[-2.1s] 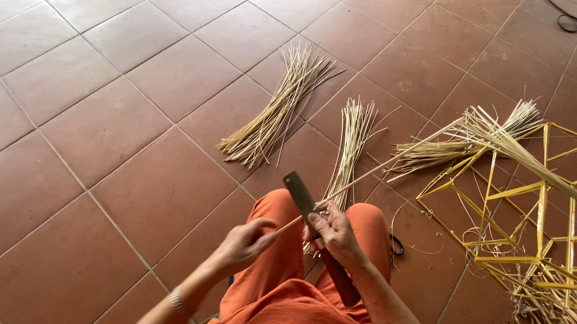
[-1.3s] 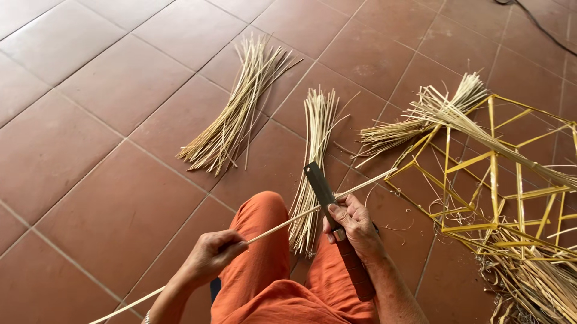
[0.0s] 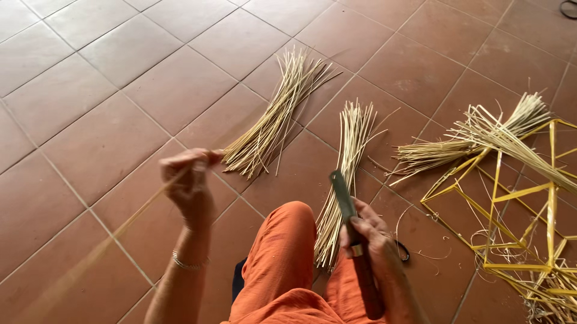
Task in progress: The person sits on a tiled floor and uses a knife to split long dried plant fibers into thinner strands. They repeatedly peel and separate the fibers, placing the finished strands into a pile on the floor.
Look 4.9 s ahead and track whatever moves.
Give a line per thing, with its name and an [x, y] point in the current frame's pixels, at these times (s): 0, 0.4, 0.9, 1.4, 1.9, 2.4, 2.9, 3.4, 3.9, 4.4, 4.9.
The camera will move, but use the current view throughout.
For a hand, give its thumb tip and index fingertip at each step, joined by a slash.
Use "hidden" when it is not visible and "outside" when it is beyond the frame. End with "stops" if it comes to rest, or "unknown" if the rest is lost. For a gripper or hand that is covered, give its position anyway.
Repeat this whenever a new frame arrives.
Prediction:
flat-bladed knife with wooden handle: [355, 241] [327, 237] [342, 234] [325, 251] [343, 242] [359, 235] [376, 230] [330, 244] [374, 232] [344, 252] [363, 246]
long pale fiber strip: [135, 214] [327, 200] [337, 200] [341, 210] [311, 224] [284, 232] [256, 234] [239, 250] [232, 249] [290, 231] [306, 226]
left hand: [205, 157]/[199, 160] [276, 215]/[283, 215] [287, 225]/[287, 224] [289, 235]/[287, 235] [270, 241]/[267, 242] [242, 246]/[240, 248] [215, 247]/[214, 250] [299, 232]/[300, 227] [296, 227]/[295, 227] [309, 225]/[311, 227] [278, 240]/[284, 241]
right hand: [355, 217]/[344, 199] [321, 213]/[312, 200] [339, 211]/[330, 201] [320, 229]/[316, 225] [341, 216]/[336, 218] [358, 212]/[355, 212] [376, 207]/[373, 208] [328, 222]/[324, 223] [377, 212]/[373, 212] [342, 229]/[333, 217] [365, 222]/[357, 213]

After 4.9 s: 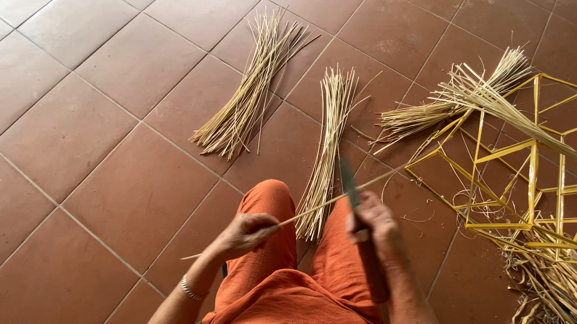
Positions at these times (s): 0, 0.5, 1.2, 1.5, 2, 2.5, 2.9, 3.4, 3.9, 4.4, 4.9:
flat-bladed knife with wooden handle: [362, 231] [324, 247] [339, 233] [348, 228] [361, 221] [355, 225] [333, 239] [376, 222] [333, 234] [379, 219] [361, 227]
long pale fiber strip: [302, 214] [331, 205] [297, 220] [288, 223] [268, 224] [254, 224] [266, 229] [236, 229] [257, 231] [243, 232] [159, 164]
left hand: [274, 230]/[280, 230] [292, 228]/[299, 224] [269, 236]/[275, 237] [254, 240]/[260, 242] [223, 242]/[229, 246] [215, 238]/[223, 234] [289, 224]/[293, 222] [264, 218]/[267, 218] [276, 227]/[280, 227] [262, 227]/[265, 228] [175, 149]/[175, 153]
right hand: [362, 207]/[354, 197] [318, 224]/[312, 220] [336, 210]/[331, 205] [346, 204]/[342, 198] [361, 197]/[357, 191] [355, 202]/[354, 198] [331, 215]/[326, 210] [379, 198]/[374, 187] [330, 212]/[325, 205] [380, 197]/[376, 189] [366, 209]/[357, 197]

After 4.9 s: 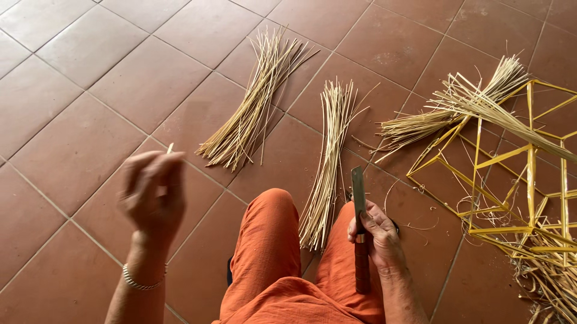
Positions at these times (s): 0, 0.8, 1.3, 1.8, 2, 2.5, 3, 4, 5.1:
flat-bladed knife with wooden handle: [361, 230] [325, 229] [319, 234] [318, 245] [333, 240] [342, 239] [353, 234] [358, 279] [356, 291]
long pale fiber strip: [164, 171] [268, 214] [292, 209] [278, 243] [287, 239] [283, 244] [276, 239] [252, 240] [225, 217]
left hand: [179, 157]/[179, 160] [168, 233]/[173, 231] [211, 226]/[211, 225] [305, 227]/[306, 223] [301, 234]/[300, 233] [294, 240]/[294, 241] [282, 239]/[285, 235] [323, 230]/[326, 225] [323, 268]/[325, 259]
right hand: [365, 212]/[356, 201] [325, 207]/[313, 194] [318, 215]/[309, 206] [316, 226]/[313, 223] [330, 222]/[326, 218] [344, 220]/[340, 215] [353, 215]/[350, 208] [376, 261]/[353, 242] [369, 285]/[342, 275]

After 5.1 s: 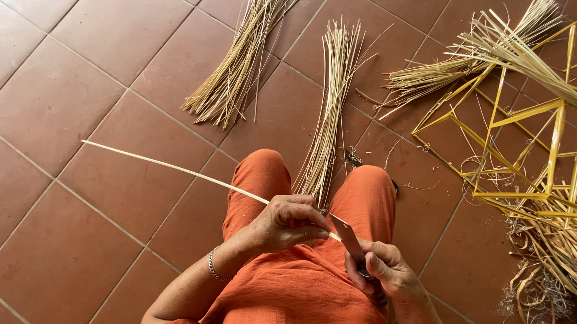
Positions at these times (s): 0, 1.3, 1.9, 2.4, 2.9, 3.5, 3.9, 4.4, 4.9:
flat-bladed knife with wooden handle: [360, 260] [346, 257] [359, 252] [369, 245] [359, 242] [346, 246] [362, 244] [351, 242] [353, 208]
long pale fiber strip: [221, 183] [253, 195] [249, 205] [280, 209] [300, 213] [310, 220] [301, 210] [324, 217] [351, 196]
left hand: [325, 239]/[328, 230] [332, 248]/[331, 240] [322, 234]/[325, 227] [309, 219]/[314, 214] [319, 221]/[323, 216] [330, 228]/[335, 222] [316, 218]/[319, 212] [322, 221]/[325, 216] [317, 191]/[316, 166]
right hand: [374, 255]/[346, 243] [360, 256]/[339, 239] [377, 251]/[339, 222] [393, 242]/[360, 216] [377, 236]/[340, 212] [363, 238]/[335, 219] [383, 240]/[349, 207] [369, 236]/[335, 214] [358, 215]/[351, 188]

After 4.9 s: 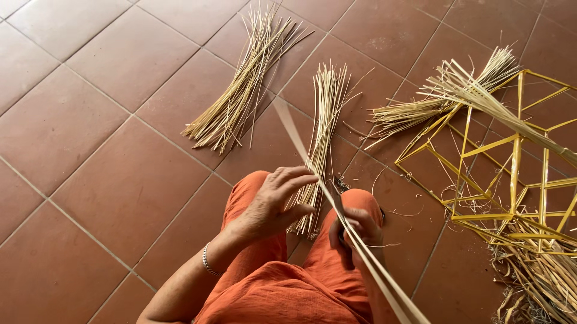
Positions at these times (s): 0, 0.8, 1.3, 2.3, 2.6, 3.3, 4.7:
flat-bladed knife with wooden handle: [343, 227] [343, 191] [380, 168] [384, 176] [419, 168] [346, 219] [360, 196]
long pale fiber strip: [341, 216] [317, 190] [347, 165] [322, 194] [320, 205] [304, 218] [325, 209]
left hand: [310, 210]/[309, 187] [294, 215]/[295, 223] [270, 240]/[271, 247] [278, 232]/[282, 236] [267, 243]/[272, 247] [285, 231]/[287, 234] [143, 274]/[138, 277]
right hand: [347, 233]/[341, 208] [330, 193]/[341, 182] [362, 168]/[376, 152] [370, 176]/[388, 156] [406, 162]/[431, 142] [333, 205]/[328, 200] [346, 190]/[346, 190]

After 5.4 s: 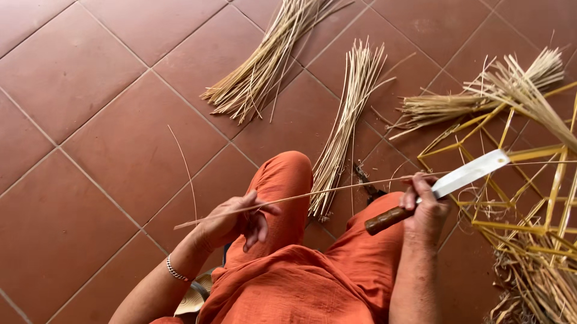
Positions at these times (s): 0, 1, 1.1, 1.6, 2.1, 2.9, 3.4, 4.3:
flat-bladed knife with wooden handle: [435, 193] [469, 217] [465, 217] [379, 205] [427, 201] [339, 241] [321, 239] [314, 233]
long pale fiber strip: [379, 182] [380, 182] [379, 182] [308, 198] [380, 180] [402, 159] [373, 149] [352, 156]
left hand: [252, 190]/[275, 213] [282, 176]/[290, 176] [281, 174]/[288, 173] [338, 200]/[340, 206] [280, 189]/[275, 167] [309, 207]/[313, 208] [285, 219]/[292, 221] [275, 226]/[281, 230]
right hand: [420, 177]/[421, 178] [456, 194]/[458, 196] [453, 194]/[453, 197] [370, 190]/[369, 193] [421, 180]/[419, 182] [333, 223]/[323, 199] [314, 224]/[307, 204] [308, 216]/[303, 204]

